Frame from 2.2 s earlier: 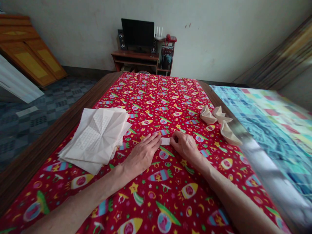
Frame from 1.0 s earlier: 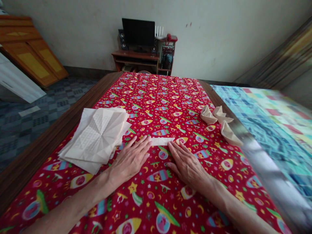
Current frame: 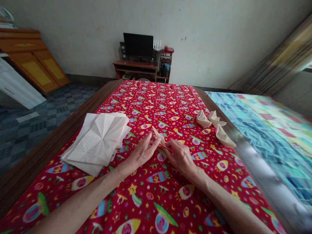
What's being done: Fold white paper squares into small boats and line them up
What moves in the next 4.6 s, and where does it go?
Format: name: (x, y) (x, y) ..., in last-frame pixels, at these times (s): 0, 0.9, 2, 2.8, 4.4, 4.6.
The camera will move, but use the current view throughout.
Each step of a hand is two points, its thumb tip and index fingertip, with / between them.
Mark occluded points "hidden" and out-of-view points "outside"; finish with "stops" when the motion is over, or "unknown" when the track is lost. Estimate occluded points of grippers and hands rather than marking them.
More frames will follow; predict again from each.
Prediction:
white folded paper boat: (159, 138) (162, 148) (167, 147) (173, 147) hidden (222, 134)
left hand: (160, 139)/(158, 136) (159, 146)/(163, 135) (164, 142)/(166, 137) (169, 151)/(169, 139) (163, 153)/(172, 152) (163, 153)/(172, 153)
right hand: (166, 149)/(167, 151) (167, 145)/(168, 151) (171, 147)/(167, 149) (177, 150)/(176, 153) unknown

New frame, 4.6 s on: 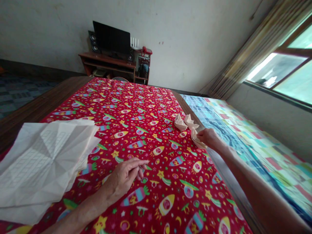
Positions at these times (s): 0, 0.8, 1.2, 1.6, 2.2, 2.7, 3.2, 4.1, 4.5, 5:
left hand: (141, 166)/(151, 163) (141, 168)/(151, 165) (139, 168)/(151, 166) (76, 179)/(83, 154) (57, 192)/(67, 167) (49, 193)/(62, 175) (57, 195)/(70, 170) (62, 193)/(73, 173) (60, 192)/(70, 172) (52, 184)/(67, 172)
right hand: (199, 137)/(201, 142) (191, 135)/(192, 131) unknown

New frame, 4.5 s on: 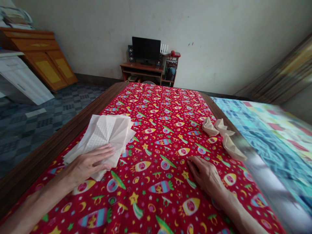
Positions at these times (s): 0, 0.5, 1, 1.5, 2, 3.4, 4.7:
creased white paper square: (106, 138) (107, 139) (118, 135) (168, 154) (173, 163) (172, 150) (172, 147)
left hand: (109, 165)/(115, 153) (105, 158)/(113, 153) (115, 149)/(119, 148) (172, 175)/(167, 175) (149, 165)/(158, 161) (155, 152)/(148, 158) (169, 168)/(178, 159)
right hand: (189, 163)/(188, 164) (190, 163)/(189, 165) (188, 163)/(185, 163) (182, 166)/(175, 165) (191, 173)/(182, 172) (182, 156)/(186, 163) (182, 155)/(185, 161)

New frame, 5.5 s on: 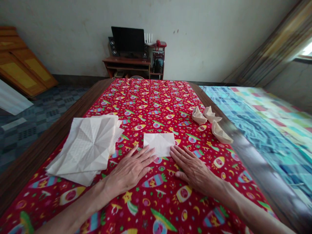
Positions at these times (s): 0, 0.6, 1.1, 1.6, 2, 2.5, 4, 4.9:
creased white paper square: (159, 144) (159, 143) (160, 142) (159, 142) (153, 154) (164, 163) (167, 152) (164, 151)
left hand: (149, 168)/(158, 158) (157, 153)/(157, 140) (152, 158)/(151, 140) (151, 154)/(150, 150) (144, 156)/(153, 151) (150, 169)/(159, 168) (163, 164)/(171, 156) (161, 174)/(167, 156)
right hand: (175, 174)/(170, 153) (162, 156)/(161, 140) (156, 166)/(156, 153) (157, 155)/(154, 153) (163, 163)/(156, 161) (180, 169)/(172, 167) (174, 158)/(180, 166) (169, 188)/(167, 160)

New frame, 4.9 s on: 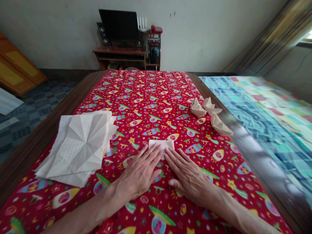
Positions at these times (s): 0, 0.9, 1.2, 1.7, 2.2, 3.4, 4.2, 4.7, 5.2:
creased white paper square: (162, 147) (161, 146) (162, 149) (162, 149) (164, 141) (155, 147) stops
left hand: (160, 170)/(165, 152) (166, 169)/(167, 152) (157, 161)/(158, 145) (152, 160)/(154, 146) (148, 153)/(152, 134) (150, 162)/(157, 157) (153, 163)/(157, 159) (155, 161)/(152, 166) (152, 155)/(149, 162)
right hand: (168, 184)/(165, 156) (171, 168)/(166, 153) (173, 158)/(167, 146) (176, 148)/(178, 153) (175, 145)/(180, 153) (171, 158)/(166, 159) (170, 161)/(166, 157) (166, 157)/(166, 157) (170, 167)/(162, 158)

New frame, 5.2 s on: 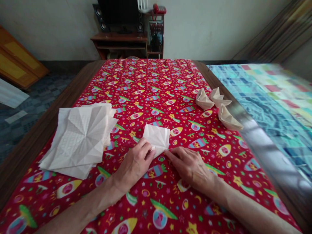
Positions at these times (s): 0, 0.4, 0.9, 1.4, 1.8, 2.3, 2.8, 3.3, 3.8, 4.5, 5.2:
creased white paper square: (157, 139) (157, 138) (158, 139) (156, 137) (156, 139) (155, 141) (156, 143) (168, 145) (166, 145) (163, 141) (162, 140)
left hand: (154, 149)/(151, 156) (153, 149)/(150, 156) (153, 149)/(153, 141) (158, 166)/(166, 151) (152, 171)/(160, 154) (144, 176)/(151, 165) (149, 164)/(156, 158) (154, 146)/(161, 144) (146, 159)/(161, 153) (148, 160)/(162, 153) (150, 162)/(164, 154)
right hand: (172, 161)/(164, 152) (172, 158)/(165, 152) (172, 157)/(166, 154) (171, 157)/(166, 153) (170, 158)/(165, 152) (168, 153)/(167, 153) (167, 135)/(164, 129) (173, 167)/(169, 160) (176, 168)/(165, 162) (168, 145)/(172, 150) (167, 146)/(173, 148)

